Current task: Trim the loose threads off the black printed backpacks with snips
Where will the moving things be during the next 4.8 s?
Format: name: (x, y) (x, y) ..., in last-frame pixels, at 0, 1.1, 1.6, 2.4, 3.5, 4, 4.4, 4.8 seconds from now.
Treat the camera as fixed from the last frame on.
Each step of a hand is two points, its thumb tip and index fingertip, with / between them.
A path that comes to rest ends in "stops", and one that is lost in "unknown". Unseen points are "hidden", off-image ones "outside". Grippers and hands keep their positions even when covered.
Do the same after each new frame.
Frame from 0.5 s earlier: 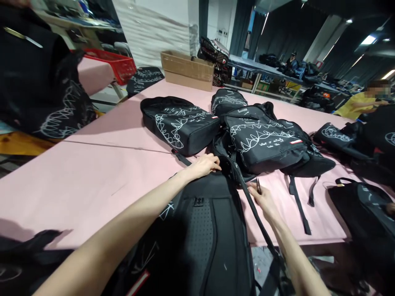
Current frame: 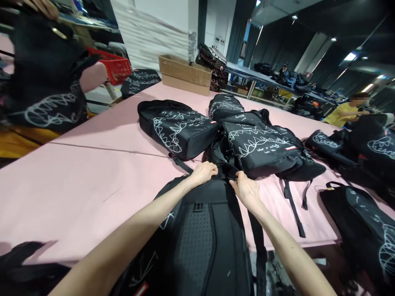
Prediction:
black printed backpack: (196, 243) (194, 239) (197, 241) (201, 289) outside outside (191, 258) (192, 238)
small black thread snips: (235, 178) (227, 178) (263, 205) (287, 259) (293, 277) (278, 263) (276, 253) (220, 168)
left hand: (215, 171)/(215, 175) (210, 158)/(210, 156) (234, 164)/(227, 174) (224, 171)/(222, 172) outside/(145, 253) (147, 183)/(151, 171) (167, 166)/(172, 161) (193, 165)/(191, 168)
right hand: (230, 181)/(236, 175) (224, 181)/(226, 177) (252, 210)/(252, 211) (276, 265)/(283, 274) (277, 283)/(281, 286) (266, 269)/(270, 276) (259, 253)/(257, 256) (217, 172)/(220, 164)

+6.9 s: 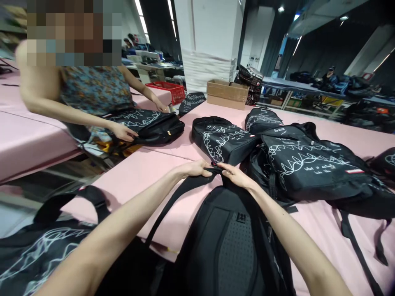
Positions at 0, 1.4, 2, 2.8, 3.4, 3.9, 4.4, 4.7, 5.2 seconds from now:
black printed backpack: (231, 251) outside outside outside outside outside outside outside outside
small black thread snips: (217, 167) (237, 257) (306, 273) outside outside outside outside outside outside
right hand: (223, 173)/(218, 169) (218, 246)/(227, 254) outside/(293, 272) outside outside outside outside outside outside

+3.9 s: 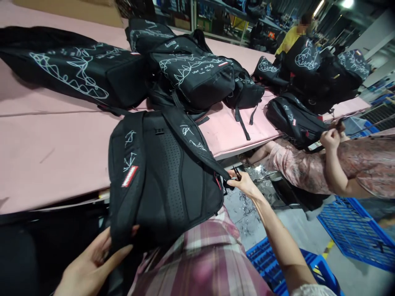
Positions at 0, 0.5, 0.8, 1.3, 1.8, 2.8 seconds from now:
small black thread snips: (237, 174) (232, 184) (223, 191) (232, 169) (208, 162) (228, 154)
right hand: (227, 183)/(223, 175) (223, 190)/(222, 180) (217, 194)/(213, 186) (223, 172)/(222, 167) (209, 165)/(209, 161) (219, 157)/(219, 153)

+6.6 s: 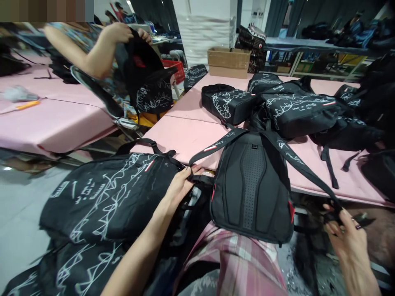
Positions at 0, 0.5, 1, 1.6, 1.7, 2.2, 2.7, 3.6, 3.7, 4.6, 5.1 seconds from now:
black printed backpack: (251, 185) (254, 184) (249, 184) (254, 185) (252, 183) (252, 182) (259, 187) (265, 187) (265, 187) (265, 187) (269, 190)
small black thread snips: (359, 220) (336, 198) (328, 202) (343, 218) (341, 243) (301, 254) (250, 246) (309, 252) (315, 257) (311, 254) (324, 268)
left hand: (193, 168)/(198, 167) (193, 160)/(203, 154) (215, 214)/(216, 203) (222, 218)/(233, 211) (224, 218)/(232, 212) (226, 225)/(232, 212) (234, 231)/(240, 220) (282, 242)/(285, 242) (282, 242)/(285, 243) (306, 241)/(301, 240) (291, 250)/(274, 251)
right hand: (337, 211)/(330, 203) (340, 197)/(330, 197) (334, 198)/(323, 194) (338, 214)/(333, 210) (329, 233)/(325, 228) (299, 252)/(294, 246) (249, 246)/(246, 241) (312, 258)/(310, 257) (317, 259)/(312, 257) (315, 261)/(313, 255) (321, 265)/(316, 259)

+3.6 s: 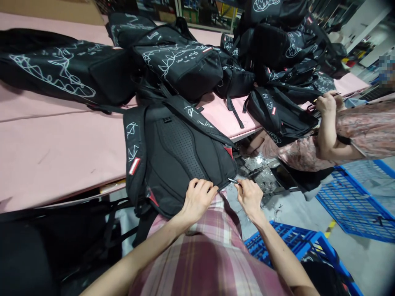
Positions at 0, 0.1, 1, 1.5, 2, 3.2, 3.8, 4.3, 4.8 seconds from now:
black printed backpack: (181, 158) (181, 157) (182, 157) (184, 158) (183, 158) (169, 162) (165, 165) (165, 165) (167, 160)
small black thread snips: (235, 182) (238, 181) (236, 181) (244, 184) (228, 187) (221, 186) (227, 182) (226, 181) (221, 174)
left hand: (214, 191)/(217, 189) (214, 191)/(217, 189) (229, 176)/(227, 178) (219, 192)/(210, 203) (215, 191)/(214, 189) (205, 196)/(207, 199) (203, 198)/(206, 200) (202, 198)/(206, 200) (190, 202)/(191, 201)
right hand: (236, 184)/(237, 183) (239, 182)/(238, 182) (238, 184)/(237, 181) (241, 184)/(239, 182) (232, 189)/(230, 187) (216, 199)/(212, 190) (221, 196)/(215, 194) (220, 196)/(214, 196) (217, 185)/(212, 185)

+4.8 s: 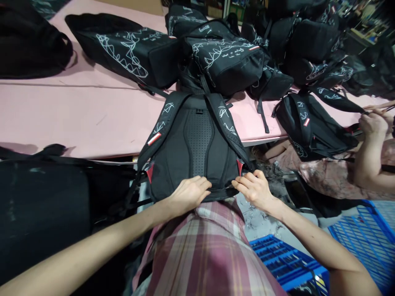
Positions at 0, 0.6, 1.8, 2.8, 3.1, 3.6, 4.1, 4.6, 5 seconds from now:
black printed backpack: (197, 148) (194, 150) (196, 152) (189, 142) (193, 146) (189, 143) (190, 146) (191, 146) (193, 150)
small black thread snips: (243, 174) hidden (241, 166) (220, 144) (192, 129) (173, 118) stops
left hand: (207, 192)/(208, 191) (207, 187)/(209, 189) (176, 193)/(176, 188) (177, 154)/(172, 166) (160, 125)/(154, 114) (162, 121)/(165, 116) (163, 117)/(168, 120) (162, 117)/(166, 122) (165, 119)/(167, 124)
right hand: (238, 184)/(232, 183) (226, 189)/(223, 187) (240, 168)/(242, 164) (216, 146)/(218, 144) (189, 132)/(192, 124) (167, 118)/(172, 125) (169, 119)/(173, 125) (172, 122)/(177, 123) (173, 122)/(178, 126)

